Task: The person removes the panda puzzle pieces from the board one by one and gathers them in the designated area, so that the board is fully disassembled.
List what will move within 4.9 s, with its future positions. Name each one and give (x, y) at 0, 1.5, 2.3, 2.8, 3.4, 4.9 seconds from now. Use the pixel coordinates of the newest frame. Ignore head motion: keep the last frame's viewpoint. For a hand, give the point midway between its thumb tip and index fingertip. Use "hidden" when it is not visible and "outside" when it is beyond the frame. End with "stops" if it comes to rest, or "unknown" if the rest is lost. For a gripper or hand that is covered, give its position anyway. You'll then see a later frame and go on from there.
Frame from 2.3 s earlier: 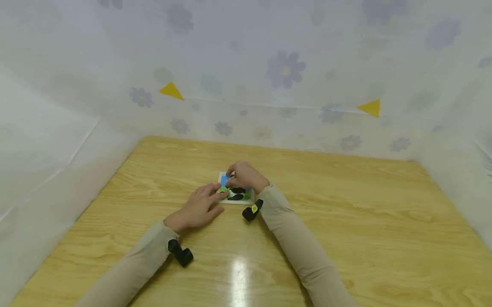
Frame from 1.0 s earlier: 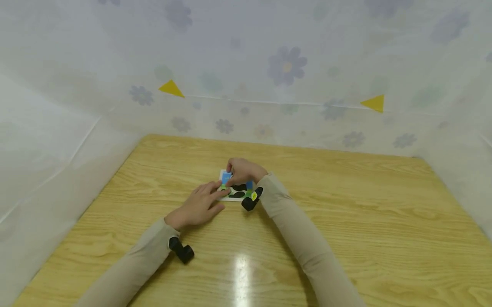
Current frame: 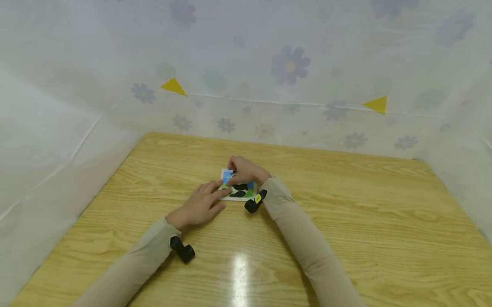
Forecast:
blue sky corner puzzle piece: (228, 176) (230, 169) (253, 169) (279, 175) (280, 179) hidden
right hand: (229, 177) (233, 170) (258, 166) (283, 172) (286, 176) (257, 173)

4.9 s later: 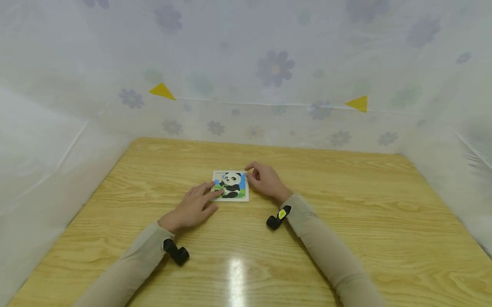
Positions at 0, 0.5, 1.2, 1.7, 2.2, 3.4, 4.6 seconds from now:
panda face puzzle piece: (231, 177) (231, 177) (231, 177) (230, 177) (230, 176) (230, 176) (241, 172)
right hand: (247, 173) (233, 174) (227, 178) (228, 181) (228, 180) (227, 179) (244, 170)

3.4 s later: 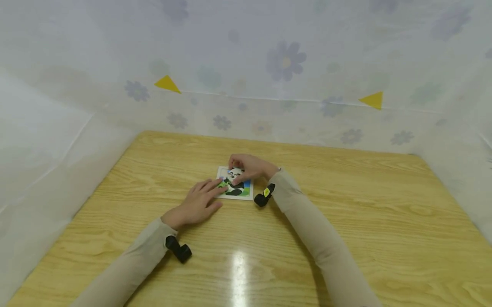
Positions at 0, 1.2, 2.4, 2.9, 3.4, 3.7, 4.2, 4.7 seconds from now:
panda face puzzle piece: (235, 173) (247, 169) (294, 173) (290, 173) (289, 172) (286, 172) (292, 172) (292, 172)
right hand: (233, 176) (250, 167) (298, 171) (294, 173) (296, 168) (290, 169) (263, 175) (248, 177)

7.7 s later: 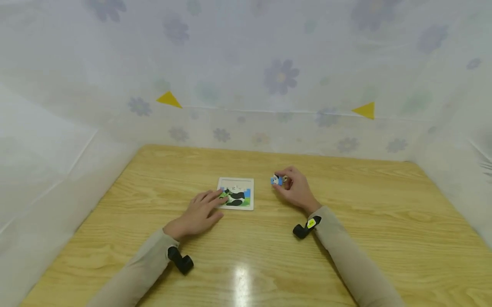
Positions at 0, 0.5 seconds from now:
panda ear and sky puzzle piece: (278, 180) (306, 180)
right hand: (276, 180) (305, 180)

